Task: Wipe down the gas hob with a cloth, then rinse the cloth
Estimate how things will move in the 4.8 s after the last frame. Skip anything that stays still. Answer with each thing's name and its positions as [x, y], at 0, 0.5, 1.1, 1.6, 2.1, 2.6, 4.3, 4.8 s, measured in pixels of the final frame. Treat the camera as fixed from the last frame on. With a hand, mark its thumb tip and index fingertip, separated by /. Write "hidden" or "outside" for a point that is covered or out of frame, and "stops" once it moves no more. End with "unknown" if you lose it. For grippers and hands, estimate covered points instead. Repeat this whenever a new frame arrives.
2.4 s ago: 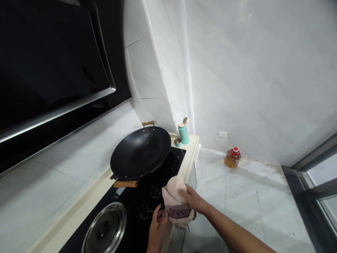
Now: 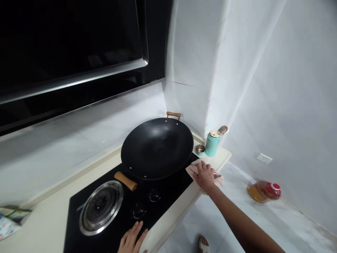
pale pink cloth: [204, 174] [175, 192] [199, 173] [175, 206] [156, 228] [114, 252] hidden hidden
right hand: [196, 172]/[196, 165] [167, 202]/[163, 194] [188, 166]/[190, 161] [166, 216]/[163, 206] [144, 238]/[141, 228] [117, 240]/[117, 233] [178, 190]/[182, 183] [178, 192]/[183, 185]

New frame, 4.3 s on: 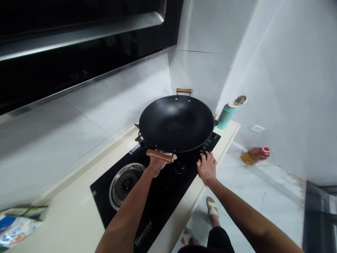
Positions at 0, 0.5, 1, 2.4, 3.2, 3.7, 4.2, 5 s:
pale pink cloth: hidden hidden [156, 155] [102, 186] [117, 210] [117, 175] [142, 162] [153, 186]

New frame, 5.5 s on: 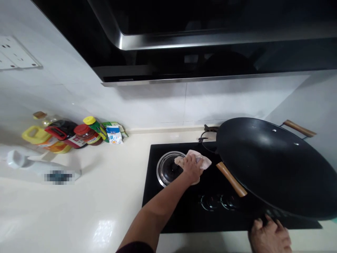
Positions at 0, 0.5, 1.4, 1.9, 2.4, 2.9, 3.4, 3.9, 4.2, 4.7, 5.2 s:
pale pink cloth: [195, 163] [184, 152] [160, 185] [181, 202] [179, 200] [202, 177] [196, 159] [165, 157] [167, 181] [199, 179] [201, 177]
left hand: [203, 169]/[201, 159] [189, 154]/[189, 148] [164, 187]/[164, 180] [192, 214]/[189, 196] [119, 206]/[120, 194] [117, 208]/[118, 197] stops
right hand: [259, 218]/[265, 214] [259, 218]/[264, 215] [260, 218]/[267, 215] [262, 219]/[271, 216] [169, 210]/[168, 199] [190, 178]/[190, 175] [186, 156]/[186, 155] [150, 163]/[154, 160] [150, 189]/[153, 192] [190, 173]/[192, 177] [193, 179]/[197, 172]

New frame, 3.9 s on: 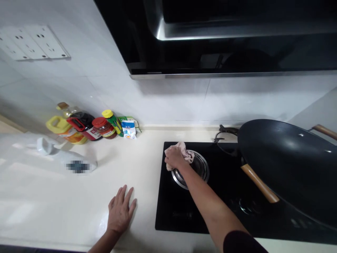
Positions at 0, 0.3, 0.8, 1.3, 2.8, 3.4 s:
pale pink cloth: [179, 154] [182, 178] [216, 179] [217, 177] [182, 206] [183, 211]
right hand: [164, 159]/[168, 156] [166, 184]/[169, 188] [207, 172]/[208, 176] [209, 178]/[212, 171] [175, 225]/[176, 211] [168, 229]/[171, 213]

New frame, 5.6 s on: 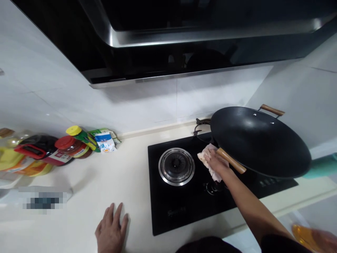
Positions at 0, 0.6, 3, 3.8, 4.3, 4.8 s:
pale pink cloth: hidden [188, 198] [209, 163] [195, 210] [221, 213] [236, 203]

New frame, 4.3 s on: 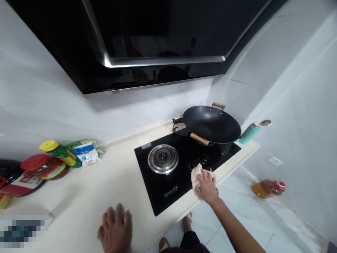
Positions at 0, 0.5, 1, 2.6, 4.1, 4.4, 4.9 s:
pale pink cloth: [202, 181] [210, 171] [204, 156] hidden [179, 185] [183, 184] [188, 148]
right hand: [199, 186]/[197, 177] [214, 178]/[212, 169] [200, 162]/[195, 156] unknown

